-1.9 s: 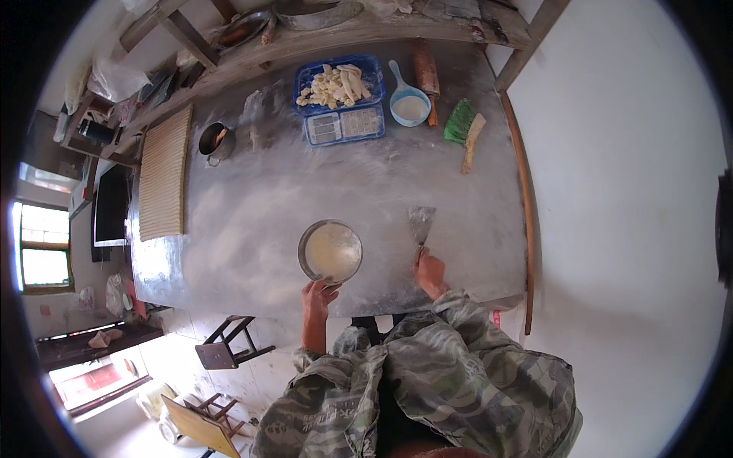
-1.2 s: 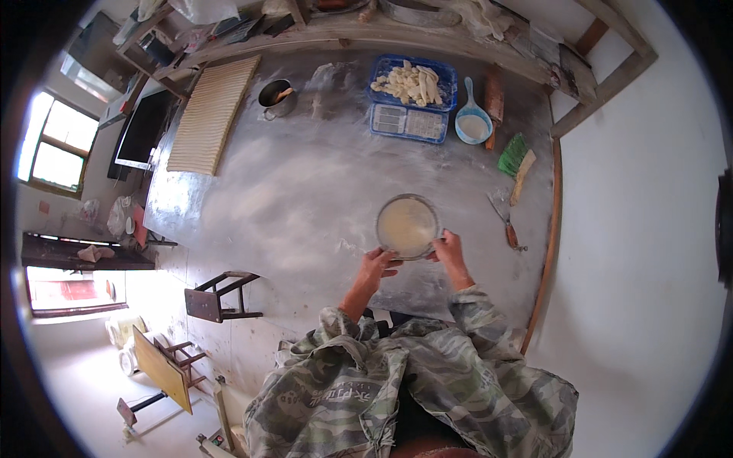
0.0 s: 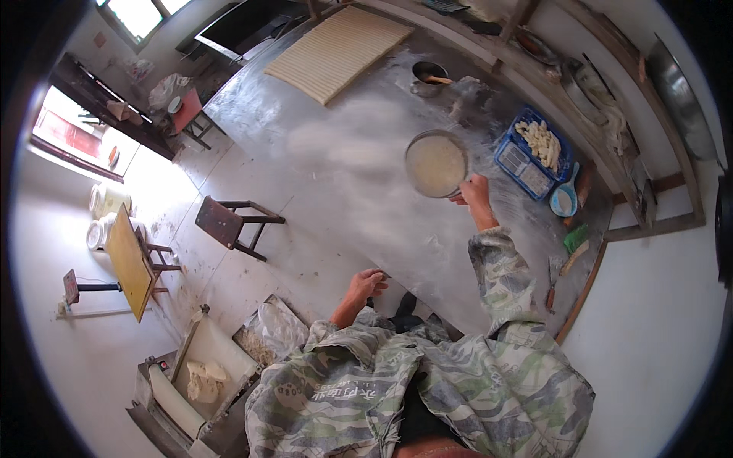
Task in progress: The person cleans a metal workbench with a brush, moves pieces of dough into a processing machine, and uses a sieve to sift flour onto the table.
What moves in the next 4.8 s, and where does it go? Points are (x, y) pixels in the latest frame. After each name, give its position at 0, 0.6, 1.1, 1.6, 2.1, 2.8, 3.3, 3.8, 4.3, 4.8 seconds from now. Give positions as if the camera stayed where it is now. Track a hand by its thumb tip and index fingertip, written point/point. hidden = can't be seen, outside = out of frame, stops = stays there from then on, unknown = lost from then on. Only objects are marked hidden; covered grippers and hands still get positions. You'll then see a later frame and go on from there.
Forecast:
round metal sieve: (436, 164) (318, 161) (364, 196) (486, 281) (527, 277) (544, 258) (545, 252) (547, 246) (537, 248) (531, 246)
left hand: (379, 274)/(384, 273) (341, 276)/(346, 273) (352, 268)/(357, 267) (375, 268)/(378, 268) (430, 268)/(429, 268) (499, 248)/(494, 245) (519, 248)/(513, 240) (502, 248)/(495, 242) (518, 245)/(514, 233) (512, 247)/(512, 235)
right hand: (459, 184)/(456, 184) (349, 164)/(346, 166) (397, 202)/(396, 204) (493, 307)/(492, 306) (522, 302)/(520, 301) (549, 279)/(546, 280) (548, 272)/(547, 277) (551, 267)/(551, 271) (545, 269)/(544, 270) (543, 267)/(541, 262)

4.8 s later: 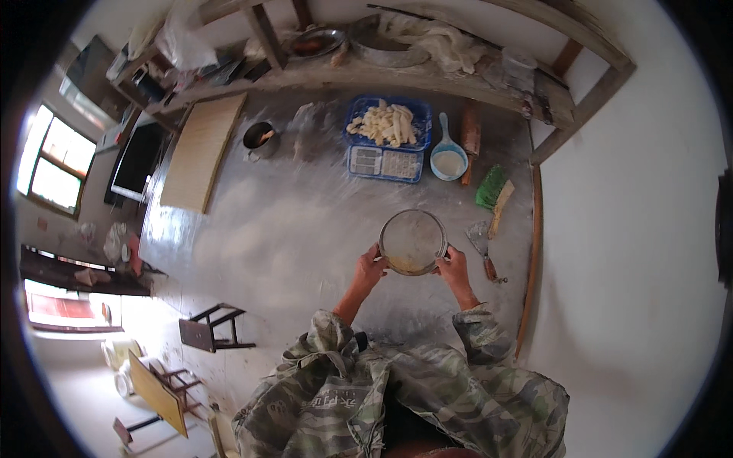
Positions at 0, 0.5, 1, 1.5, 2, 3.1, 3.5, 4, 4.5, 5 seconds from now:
round metal sieve: (413, 242) (420, 242) (363, 279) (311, 326) (282, 384) (306, 423) (299, 417) (283, 390) (294, 301) (461, 169)
left hand: (387, 257)/(386, 242) (366, 282)/(363, 274) (342, 306)/(343, 295) (309, 352)/(316, 343) (294, 402)/(298, 395) (314, 432)/(319, 427) (308, 430)/(312, 425) (298, 409)/(302, 404) (298, 362)/(301, 356) (340, 313)/(343, 309)
right hand: (439, 254)/(437, 249) (442, 259)/(440, 259) (390, 287)/(389, 283) (322, 323)/(327, 319) (277, 376)/(282, 373) (294, 419)/(302, 417) (292, 411)/(300, 409) (288, 384)/(292, 382) (317, 305)/(318, 301) (482, 199)/(477, 199)

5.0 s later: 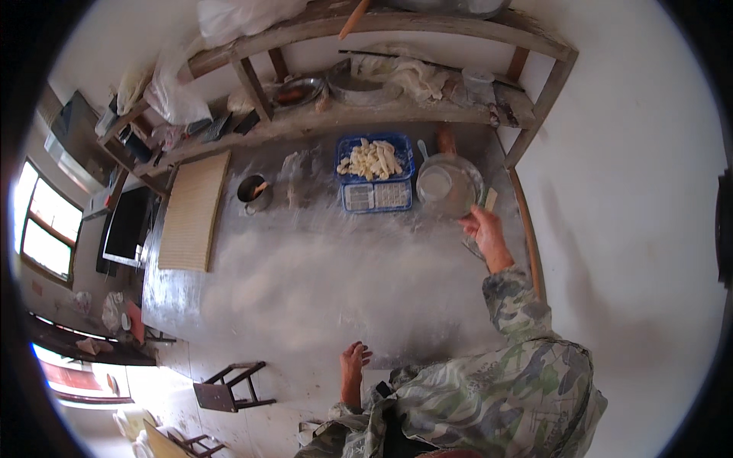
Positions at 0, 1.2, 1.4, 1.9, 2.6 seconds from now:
round metal sieve: (449, 185) (445, 92) stops
light blue plastic scoop: (433, 181) (433, 181) (434, 187) (437, 219) (437, 218)
left hand: (361, 346)/(362, 342) (366, 352)/(366, 351) (367, 350)/(367, 349) (371, 343)/(371, 342) (371, 331)/(373, 329)
right hand: (474, 207)/(469, 209) (430, 200)/(432, 197) (429, 211)/(431, 211) (433, 221)/(432, 218) (419, 292)/(416, 291)

